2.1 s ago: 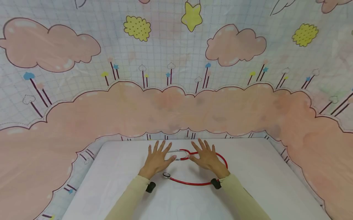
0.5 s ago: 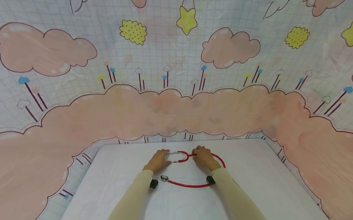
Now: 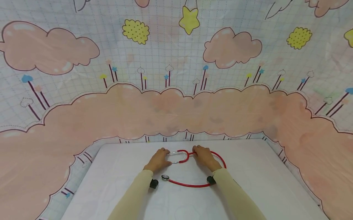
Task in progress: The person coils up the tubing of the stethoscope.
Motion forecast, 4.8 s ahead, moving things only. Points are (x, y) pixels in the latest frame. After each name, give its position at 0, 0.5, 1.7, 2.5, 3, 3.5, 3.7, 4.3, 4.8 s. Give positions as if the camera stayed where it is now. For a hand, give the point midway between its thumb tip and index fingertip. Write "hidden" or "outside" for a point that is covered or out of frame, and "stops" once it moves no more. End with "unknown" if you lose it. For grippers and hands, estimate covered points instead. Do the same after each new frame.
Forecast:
red stethoscope: (190, 154) (189, 152) (188, 155) (186, 156) (186, 157) (189, 162) (191, 163) (194, 163) (196, 168)
left hand: (167, 158) (166, 160) (168, 161) (164, 163) (163, 165) (166, 167) (168, 169) (174, 172) (178, 173)
right hand: (189, 154) (189, 152) (189, 155) (194, 155) (197, 157) (199, 158) (198, 156) (189, 151) (182, 154)

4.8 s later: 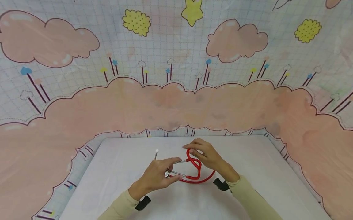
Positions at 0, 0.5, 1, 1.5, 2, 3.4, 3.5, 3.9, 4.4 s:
red stethoscope: (197, 165) (198, 162) (187, 150) (178, 144) (172, 142) (174, 149) (175, 151) (180, 156) (184, 160)
left hand: (178, 169) (182, 164) (175, 153) (166, 146) (161, 143) (164, 150) (165, 151) (169, 156) (173, 160)
right hand: (182, 150) (181, 153) (186, 159) (186, 164) (187, 171) (193, 169) (193, 167) (194, 160) (193, 156)

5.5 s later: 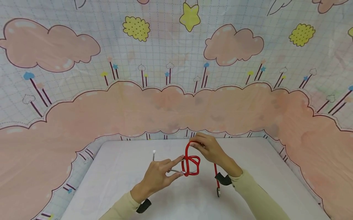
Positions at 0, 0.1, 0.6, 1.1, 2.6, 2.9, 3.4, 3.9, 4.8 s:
red stethoscope: (189, 165) (189, 166) (189, 164) (189, 164) (174, 150) (173, 150) (172, 150) (174, 151) (180, 157)
left hand: (180, 166) (180, 166) (180, 166) (179, 164) (165, 152) (164, 152) (164, 151) (166, 153) (172, 158)
right hand: (186, 145) (185, 145) (183, 148) (180, 154) (185, 170) (186, 174) (188, 175) (188, 177) (187, 171)

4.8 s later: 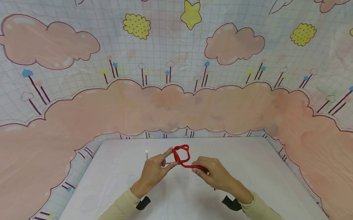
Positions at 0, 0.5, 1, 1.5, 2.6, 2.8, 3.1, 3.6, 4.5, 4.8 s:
red stethoscope: (180, 156) (185, 161) (189, 165) (191, 173) (190, 165) (188, 162) (185, 160) (179, 154) stops
left hand: (172, 157) (176, 161) (179, 165) (181, 172) (181, 165) (180, 163) (177, 161) (171, 156) stops
right hand: (187, 170) (188, 161) (188, 158) (187, 161) (184, 157) (184, 158) (185, 162) (182, 164) (180, 174) (181, 173)

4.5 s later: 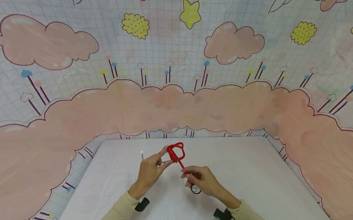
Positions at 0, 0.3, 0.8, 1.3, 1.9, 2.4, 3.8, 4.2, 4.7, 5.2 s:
red stethoscope: (175, 155) (176, 155) (178, 155) (182, 158) (184, 158) (185, 158) (185, 158) (184, 160) stops
left hand: (166, 155) (167, 155) (170, 157) (174, 159) (176, 159) (177, 159) (178, 161) stops
right hand: (179, 174) (180, 173) (182, 169) (187, 168) (190, 169) (187, 166) (186, 159) (188, 157) stops

